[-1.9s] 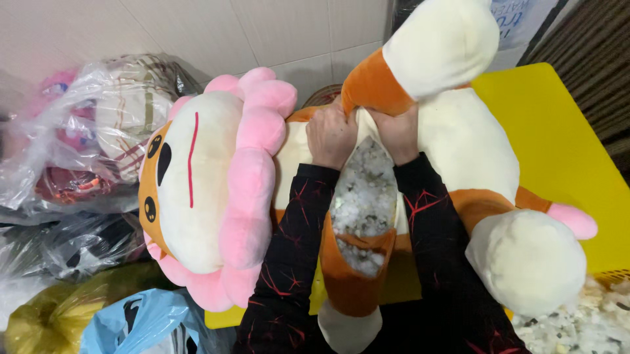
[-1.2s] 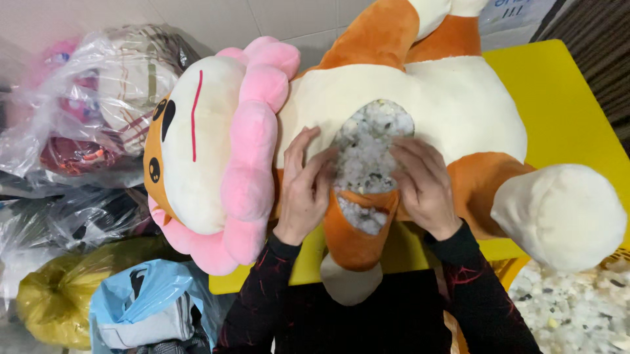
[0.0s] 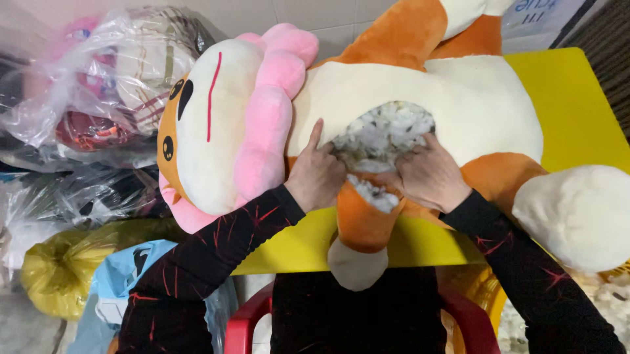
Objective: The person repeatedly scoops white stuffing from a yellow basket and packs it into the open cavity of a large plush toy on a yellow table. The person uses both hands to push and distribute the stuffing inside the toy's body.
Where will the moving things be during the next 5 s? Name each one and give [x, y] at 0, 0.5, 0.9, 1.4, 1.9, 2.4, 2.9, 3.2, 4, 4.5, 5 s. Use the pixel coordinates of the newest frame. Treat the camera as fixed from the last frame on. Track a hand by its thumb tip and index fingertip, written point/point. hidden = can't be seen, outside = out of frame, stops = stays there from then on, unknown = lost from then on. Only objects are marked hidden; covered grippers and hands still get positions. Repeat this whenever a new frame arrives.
large plush lion toy with pink mane: [366, 138] [364, 134] [366, 128] [374, 133] [372, 126] [366, 133] [363, 130] [362, 138] [363, 130] [361, 131] [365, 141]
left hand: [333, 180]/[325, 178] [375, 102]/[346, 59] [322, 84]/[321, 56] [341, 204]/[375, 167] [347, 177]/[344, 175] [360, 158]/[372, 121] [349, 147]/[340, 111] [366, 157]/[373, 133] [364, 124]/[348, 86] [346, 107]/[351, 80] [342, 108]/[336, 80]
right hand: [380, 177]/[409, 169] [401, 83]/[419, 60] [393, 88]/[431, 53] [395, 236]/[390, 165] [419, 185]/[417, 180] [395, 159]/[386, 124] [380, 150]/[403, 121] [387, 152]/[386, 134] [349, 149]/[340, 129] [343, 143]/[334, 124] [394, 124]/[385, 106]

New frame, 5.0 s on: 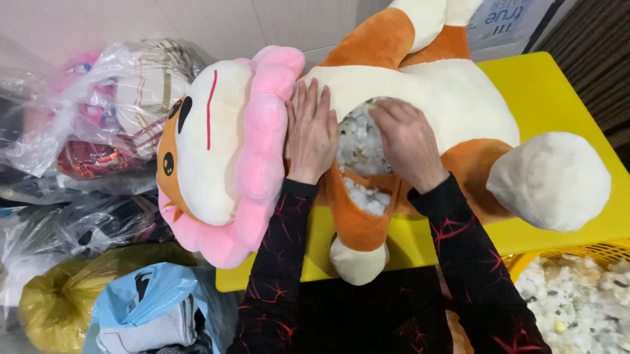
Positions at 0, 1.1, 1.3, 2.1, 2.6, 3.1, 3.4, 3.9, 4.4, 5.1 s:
large plush lion toy with pink mane: [354, 143] [356, 143] [355, 141] [355, 137] [347, 137] [352, 134] [351, 132] [362, 143] [355, 128] [359, 138]
left hand: [332, 114]/[325, 88] [365, 75]/[358, 60] [366, 70]/[356, 63] [330, 110]/[339, 90] [353, 119]/[362, 99] [322, 106]/[330, 85] [339, 105]/[343, 90] [353, 122]/[357, 100] [347, 98]/[342, 68] [376, 152]/[386, 127]
right hand: [380, 125]/[371, 109] [384, 76]/[392, 56] [384, 66]/[391, 53] [331, 139]/[322, 125] [328, 159]/[321, 152] [335, 147]/[329, 139] [350, 140]/[352, 112] [380, 151]/[370, 136] [371, 100]/[384, 88] [419, 179]/[418, 142]

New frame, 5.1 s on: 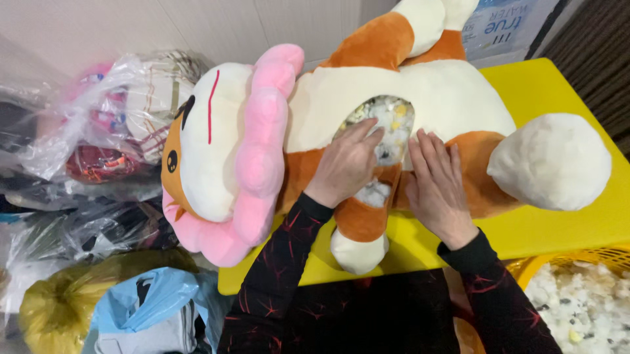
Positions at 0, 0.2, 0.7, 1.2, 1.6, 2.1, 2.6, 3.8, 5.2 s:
left hand: [372, 151]/[381, 128] [372, 155]/[376, 123] [354, 162]/[338, 171] [362, 161]/[355, 133] [364, 166]/[369, 149] [357, 163]/[340, 160] [364, 150]/[361, 142] [358, 138]/[361, 135] [456, 226]/[474, 213]
right hand: [414, 177]/[412, 140] [383, 160]/[390, 128] [384, 150]/[407, 165] [391, 152]/[404, 144] [397, 212]/[387, 142] [419, 172]/[429, 168] [381, 148]/[379, 137] [388, 140]/[374, 125] [536, 295]/[528, 265]

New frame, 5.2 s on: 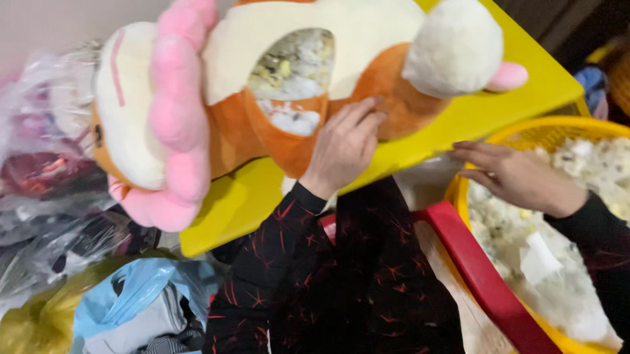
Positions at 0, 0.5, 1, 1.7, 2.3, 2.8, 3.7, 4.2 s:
handful of white stuffing: hidden hidden hidden [547, 243] [577, 217] [484, 176] [288, 70] hidden
left hand: [370, 133]/[380, 116] [514, 228]/[524, 223] [516, 240]/[520, 234] [540, 251]/[540, 215] [571, 211]/[576, 199] [487, 192]/[484, 166] [285, 99]/[280, 62] [290, 109]/[285, 96]
right hand: [461, 177]/[451, 154] [586, 260]/[587, 256] [561, 249]/[571, 241] [552, 264]/[563, 248] [610, 245]/outside [477, 207]/[499, 160] [297, 83]/[292, 66] [341, 99]/[307, 72]

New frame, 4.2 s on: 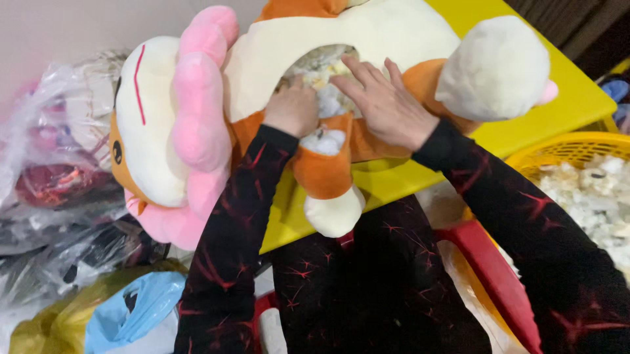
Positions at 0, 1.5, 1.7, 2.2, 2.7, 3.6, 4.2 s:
large plush lion toy with pink mane: [310, 98] [276, 98] [276, 98] [276, 98] [305, 95] [298, 99] [298, 99]
handful of white stuffing: hidden [561, 277] [587, 264] [471, 192] [309, 78] hidden hidden
left hand: [313, 114]/[309, 100] [545, 252]/[566, 253] [559, 248]/[579, 247] [444, 198]/[463, 179] [302, 103]/[309, 73] [450, 221]/[475, 196] [500, 239]/[528, 227]
right hand: [370, 108]/[337, 78] [583, 290]/[575, 276] [599, 273]/[592, 256] [483, 214]/[499, 171] [325, 94]/[313, 74] [557, 248]/[547, 235] [512, 241]/[529, 210]

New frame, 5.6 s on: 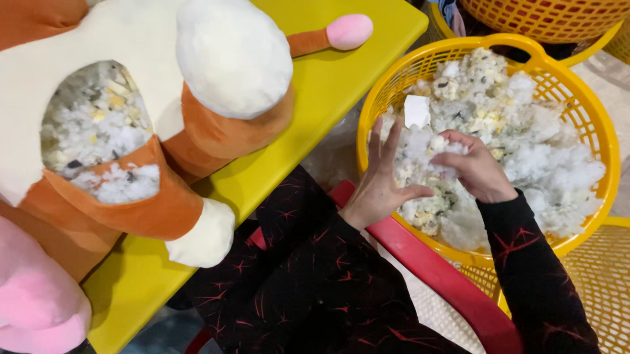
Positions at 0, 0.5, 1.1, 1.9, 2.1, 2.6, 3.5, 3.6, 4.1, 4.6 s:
large plush lion toy with pink mane: [108, 138] [108, 138] [83, 129] [129, 103] [111, 106] [119, 100] [116, 119] stops
handful of white stuffing: [423, 159] [206, 130] [78, 103] hidden hidden hidden hidden hidden hidden hidden
left hand: [431, 192]/[398, 119] [189, 170]/[152, 125] [87, 149]/[36, 95] [129, 128]/[102, 144] [114, 135]/[98, 134] [155, 121]/[132, 102] [262, 185]/[259, 165] [322, 185]/[325, 166] [420, 181]/[426, 168] [418, 176]/[421, 166]
right hand: [437, 159]/[434, 142] [219, 141]/[210, 119] [124, 95]/[74, 39] [176, 80]/[189, 78] [140, 85]/[118, 78] [139, 88]/[111, 63] [404, 116]/[391, 89] [468, 114]/[488, 72] [442, 175]/[461, 135] [441, 180]/[453, 177]

